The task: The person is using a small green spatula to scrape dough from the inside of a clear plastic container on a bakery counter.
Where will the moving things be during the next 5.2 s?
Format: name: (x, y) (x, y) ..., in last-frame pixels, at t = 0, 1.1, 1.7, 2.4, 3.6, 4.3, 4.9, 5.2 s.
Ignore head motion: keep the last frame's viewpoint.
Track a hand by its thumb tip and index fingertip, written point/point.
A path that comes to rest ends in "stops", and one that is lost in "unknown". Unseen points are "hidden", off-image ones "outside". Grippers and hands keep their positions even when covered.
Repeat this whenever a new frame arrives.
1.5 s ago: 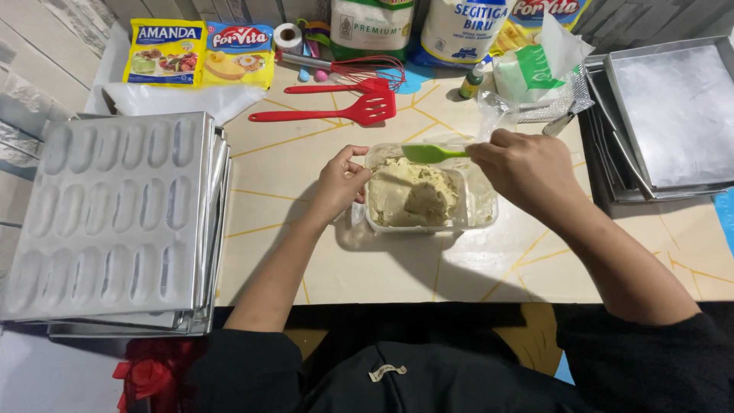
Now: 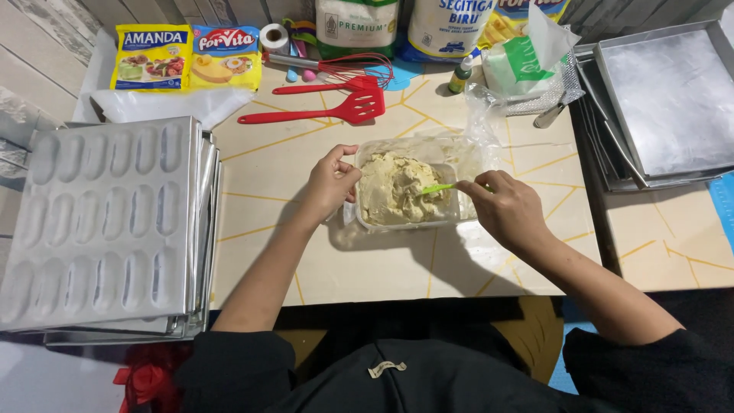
small green spatula: (437, 188) (434, 183) (435, 164) (458, 174) (380, 196) (390, 197) (423, 207) (438, 184)
right hand: (477, 189)/(462, 187) (482, 199)/(468, 194) (480, 187)/(465, 180) (502, 195)/(493, 191) (403, 190)/(407, 193) (402, 185)/(406, 186) (443, 190)/(451, 197) (463, 164)/(475, 171)

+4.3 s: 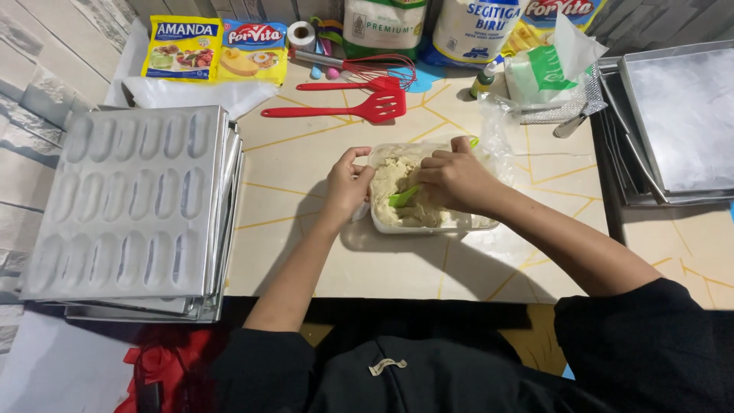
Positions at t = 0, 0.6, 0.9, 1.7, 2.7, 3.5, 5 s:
small green spatula: (408, 195) (441, 206) (458, 184) (408, 169) (439, 147) (406, 158) (386, 174)
right hand: (420, 184)/(424, 186) (463, 190)/(470, 198) (485, 166)/(496, 173) (433, 164)/(432, 163) (473, 149)/(460, 149) (425, 149)/(428, 156) (407, 174)/(409, 171)

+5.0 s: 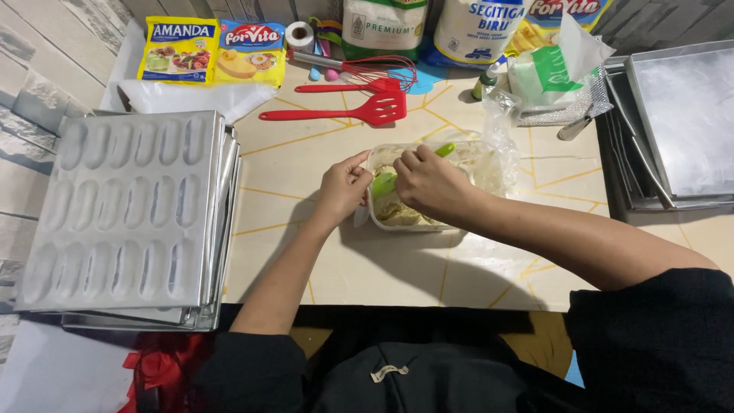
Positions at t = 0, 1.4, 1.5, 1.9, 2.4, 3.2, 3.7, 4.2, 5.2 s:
small green spatula: (388, 182) (433, 173) (432, 174) (418, 175) (390, 168) (411, 159) (385, 192) (405, 193) (408, 182)
right hand: (409, 182)/(411, 179) (481, 172)/(466, 174) (478, 173)/(464, 174) (458, 176)/(441, 176) (422, 164)/(422, 167) (446, 169)/(438, 162) (416, 183)/(413, 182) (444, 180)/(451, 187) (435, 172)/(431, 173)

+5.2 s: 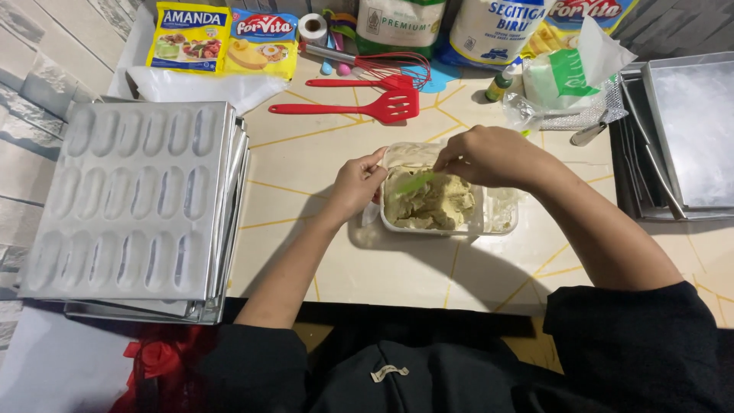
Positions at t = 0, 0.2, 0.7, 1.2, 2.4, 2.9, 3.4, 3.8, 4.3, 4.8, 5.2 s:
small green spatula: (419, 180) (410, 156) (417, 159) (404, 200) (420, 212) (453, 198) (454, 201) (444, 207) (420, 213) (440, 213) (439, 223)
left hand: (383, 171)/(385, 149) (382, 172)/(385, 149) (381, 172)/(383, 151) (380, 172)/(382, 151) (379, 172)/(383, 149) (382, 169)/(385, 145) (382, 172)/(383, 149) (383, 172)/(384, 150) (384, 179)/(379, 153) (391, 208)/(369, 185) (394, 151)/(392, 135)
right hand: (447, 171)/(443, 172) (438, 152)/(437, 154) (445, 155)/(448, 156) (429, 190)/(431, 193) (454, 206)/(450, 210) (504, 194)/(500, 200) (502, 195)/(501, 197) (477, 201)/(480, 203) (453, 211)/(445, 206) (471, 214)/(468, 207) (488, 241)/(479, 239)

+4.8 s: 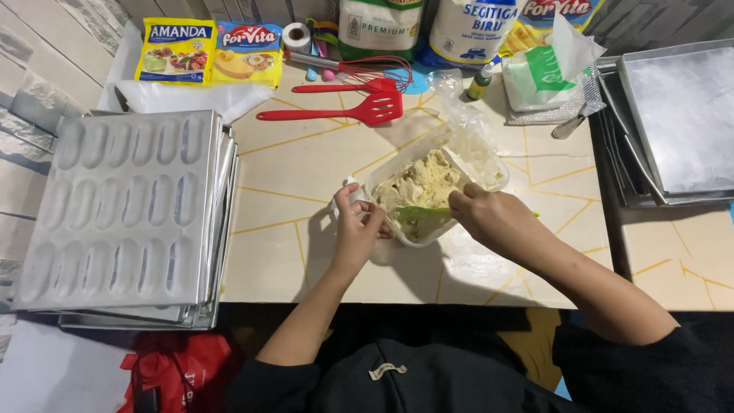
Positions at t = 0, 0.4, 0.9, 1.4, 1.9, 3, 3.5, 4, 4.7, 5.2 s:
small green spatula: (429, 212) (428, 222) (431, 211) (443, 201) (481, 185) (424, 193) (440, 161) (476, 155) (416, 177) (420, 168)
clear plastic container of dough: (434, 184) (434, 189) (436, 187) (422, 178) (449, 177) (431, 174) (428, 172) stops
crumpled clear plastic wrap: (459, 109) (459, 109) (459, 109) (378, 112) (363, 173) (340, 193) (340, 193) (335, 190) (333, 196) (335, 197)
left hand: (381, 210)/(359, 189) (381, 154)/(379, 139) (397, 158)/(398, 140) (382, 189)/(366, 177) (398, 199)/(382, 197) (368, 210)/(367, 214) (367, 219)/(363, 212) (366, 213)/(367, 220) (369, 210)/(368, 215) (369, 219)/(358, 208)
right hand: (458, 212)/(455, 205) (476, 238)/(467, 236) (475, 233)/(468, 231) (488, 220)/(483, 218) (526, 206)/(523, 209) (475, 207)/(464, 205) (489, 180)/(483, 181) (519, 180)/(517, 180) (457, 214)/(446, 196) (472, 177)/(463, 176)

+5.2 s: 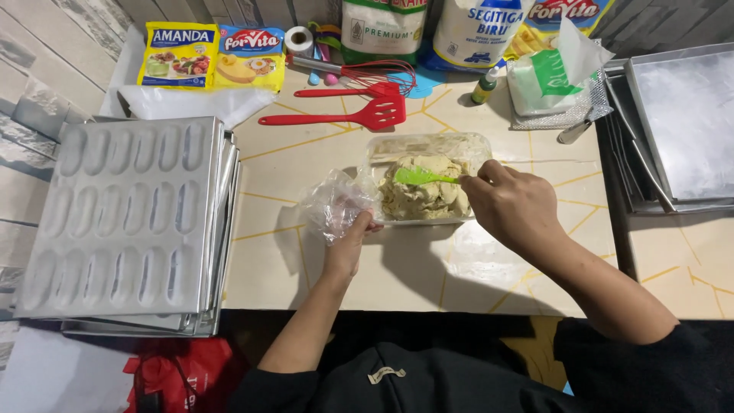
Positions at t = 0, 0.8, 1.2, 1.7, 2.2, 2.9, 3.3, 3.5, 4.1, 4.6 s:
small green spatula: (424, 177) (401, 178) (444, 193) (432, 184) (403, 178) (448, 155) (443, 155) (443, 162) (402, 157) (396, 163)
left hand: (372, 225)/(361, 214) (370, 227)/(355, 211) (371, 223)/(363, 215) (373, 216)/(361, 205) (370, 228)/(351, 212) (372, 217)/(357, 205) (371, 223)/(366, 217) (372, 223)/(367, 218) (371, 220)/(368, 222) (372, 226)/(370, 229)
right hand: (478, 186)/(468, 186) (445, 176)/(443, 181) (504, 196)/(499, 201) (493, 191)/(482, 191) (444, 180)/(439, 181) (495, 167)/(486, 159) (486, 175)/(473, 167) (489, 192)/(477, 177) (445, 175)/(434, 165) (440, 172)/(429, 165)

